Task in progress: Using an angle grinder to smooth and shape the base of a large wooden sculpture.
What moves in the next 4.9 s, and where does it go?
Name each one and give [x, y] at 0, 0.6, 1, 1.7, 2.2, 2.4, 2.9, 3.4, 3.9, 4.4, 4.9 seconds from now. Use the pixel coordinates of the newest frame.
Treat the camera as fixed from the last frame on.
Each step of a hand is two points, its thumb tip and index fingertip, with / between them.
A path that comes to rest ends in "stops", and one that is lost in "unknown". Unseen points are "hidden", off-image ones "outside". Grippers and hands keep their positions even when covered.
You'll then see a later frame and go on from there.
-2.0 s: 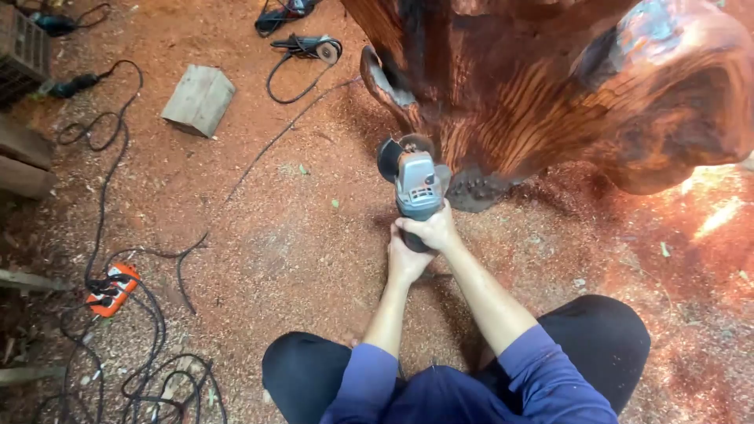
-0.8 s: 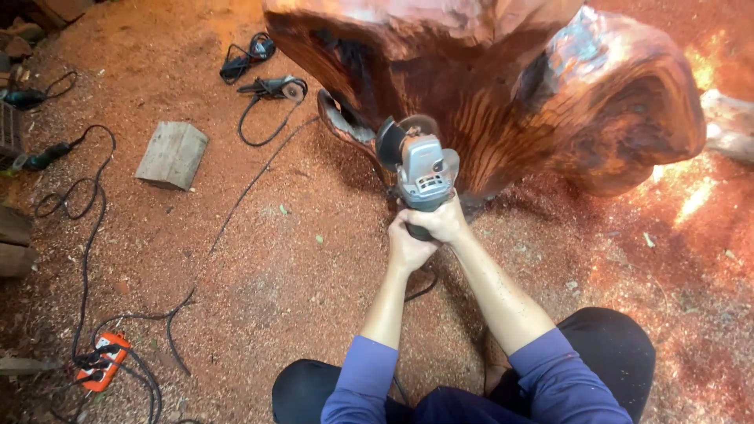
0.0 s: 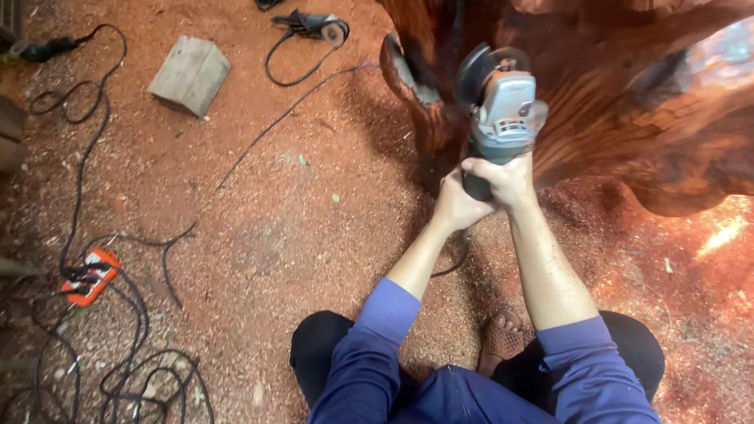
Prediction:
teal and silver angle grinder: [502, 118] [510, 123] [504, 121] [519, 133] [534, 130] [510, 145] [529, 135] [525, 137] [489, 157] [517, 149] [531, 152]
left hand: [502, 204]/[486, 172] [513, 203]/[493, 175] [519, 201]/[500, 178] [514, 208]/[491, 174] [528, 209]/[505, 181] [519, 218]/[498, 192] [522, 215]/[502, 187] [533, 216]/[514, 189] [508, 227]/[490, 210] [524, 223]/[510, 199] [532, 228]/[523, 199]
right hand: [459, 166]/[478, 141] [467, 167]/[490, 141] [466, 166]/[488, 141] [473, 173]/[493, 144] [488, 175]/[509, 148] [472, 191]/[491, 167] [485, 175]/[504, 152] [484, 179]/[505, 154] [463, 195]/[480, 174] [476, 187]/[498, 166] [487, 184]/[508, 165]

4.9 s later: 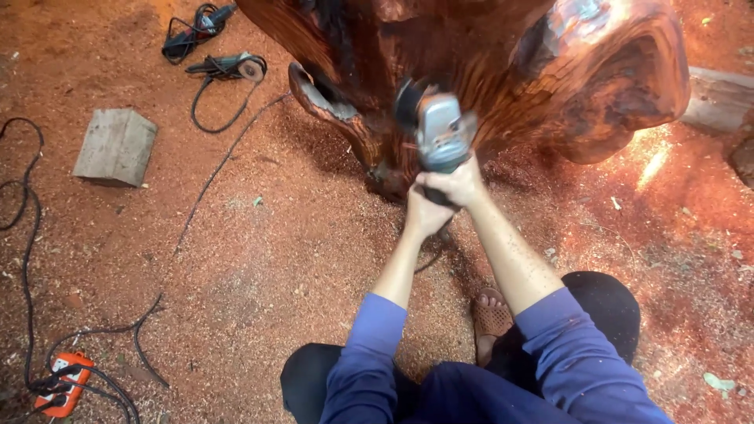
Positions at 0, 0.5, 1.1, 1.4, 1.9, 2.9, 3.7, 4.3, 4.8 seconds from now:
teal and silver angle grinder: [442, 139] [442, 145] [427, 155] [427, 165] [418, 163] [430, 174] [376, 165] [373, 170] [365, 171]
left hand: [466, 206]/[451, 182] [459, 211]/[445, 190] [457, 214]/[444, 194] [451, 217]/[439, 200] [449, 226]/[435, 209] [454, 239]/[443, 228] [410, 221]/[399, 210] [408, 224]/[401, 215] [405, 227]/[396, 214]
right hand: [411, 180]/[425, 157] [414, 185]/[428, 165] [408, 192]/[419, 171] [409, 200]/[419, 178] [401, 200]/[414, 179] [400, 211]/[412, 191] [356, 199]/[366, 185] [356, 202]/[366, 188] [353, 205]/[363, 189]

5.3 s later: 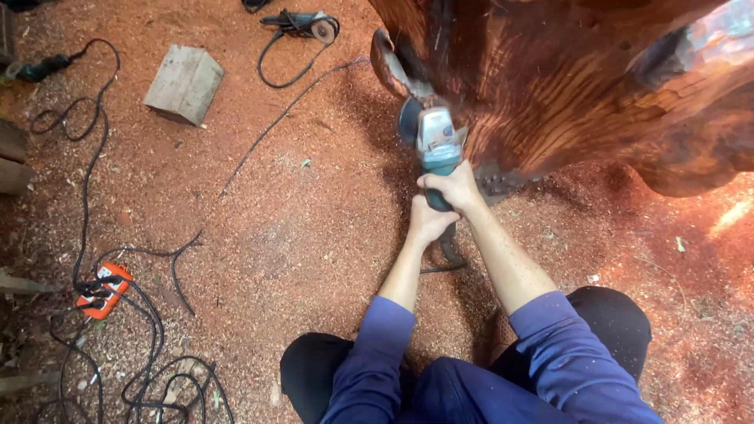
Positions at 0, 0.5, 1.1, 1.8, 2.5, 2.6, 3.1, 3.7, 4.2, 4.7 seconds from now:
teal and silver angle grinder: [437, 148] [443, 152] [440, 159] [444, 155] [434, 170] [424, 181] [432, 172] [441, 168] [439, 175] [443, 168]
left hand: [458, 216]/[448, 202] [456, 221]/[446, 204] [456, 223]/[446, 209] [457, 224]/[445, 208] [452, 235]/[440, 220] [445, 249]/[432, 231] [444, 242]/[433, 222] [451, 242]/[441, 224] [453, 249]/[442, 228] [453, 247]/[447, 221]
right hand: [413, 181]/[427, 168] [416, 183]/[432, 170] [415, 191]/[430, 176] [415, 186]/[430, 174] [409, 199]/[425, 184] [399, 208]/[412, 199] [406, 198]/[421, 187] [422, 196]/[433, 188] [428, 204]/[434, 194] [431, 198]/[438, 187]

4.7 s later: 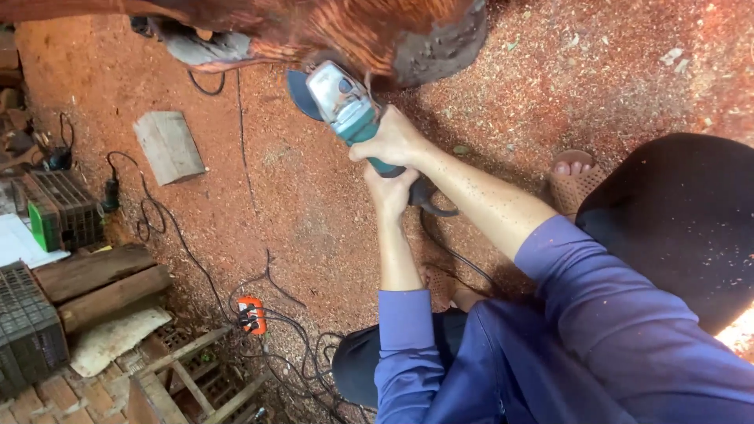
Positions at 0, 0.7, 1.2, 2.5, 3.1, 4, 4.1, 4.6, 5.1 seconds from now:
teal and silver angle grinder: [350, 113] [370, 117] [375, 135] [390, 111] [382, 99] [396, 105] [398, 95] [410, 143] [405, 101]
left hand: [418, 173]/[398, 152] [431, 171]/[414, 158] [435, 182]/[417, 167] [452, 159]/[425, 146] [436, 159]/[408, 141] [454, 156]/[416, 138] [457, 148]/[415, 129] [465, 177]/[435, 170] [458, 153]/[424, 134]
right hand: [351, 158]/[358, 135] [357, 161]/[367, 137] [370, 176]/[377, 151] [380, 160]/[386, 135] [363, 160]/[367, 131] [376, 165]/[375, 131] [382, 155]/[382, 123] [405, 185]/[403, 158] [399, 156]/[399, 127]

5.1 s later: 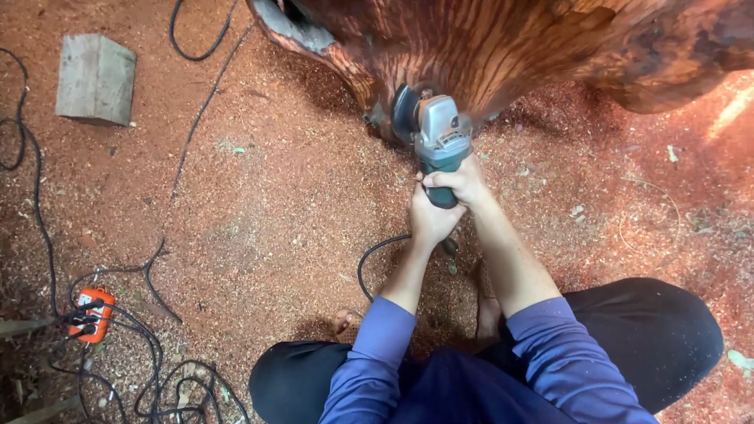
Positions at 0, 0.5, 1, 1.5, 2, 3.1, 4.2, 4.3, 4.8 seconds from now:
teal and silver angle grinder: [441, 141] [435, 151] [428, 142] [434, 156] [438, 136] [443, 147] [434, 148] [442, 143] [442, 156]

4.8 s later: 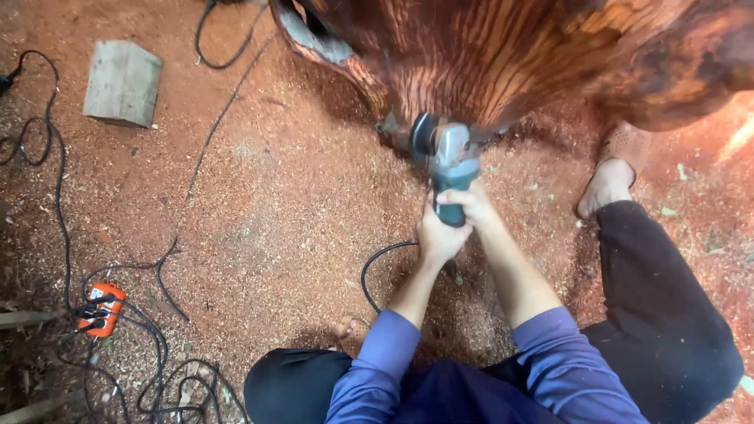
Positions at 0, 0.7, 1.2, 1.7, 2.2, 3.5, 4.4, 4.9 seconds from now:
teal and silver angle grinder: [452, 163] [454, 163] [455, 161] [453, 162] [460, 158] [371, 210] [413, 173] [415, 169]
left hand: [475, 221]/[443, 193] [475, 216]/[449, 196] [475, 217]/[445, 189] [469, 216]/[442, 199] [481, 216]/[452, 190] [413, 266]/[402, 251] [440, 237]/[429, 220] [440, 234]/[427, 217]
right hand: [429, 195]/[433, 170] [435, 201]/[438, 177] [434, 196]/[438, 173] [434, 196]/[431, 169] [436, 192]/[441, 163] [355, 246]/[367, 226] [392, 204]/[406, 189] [390, 200]/[404, 185]

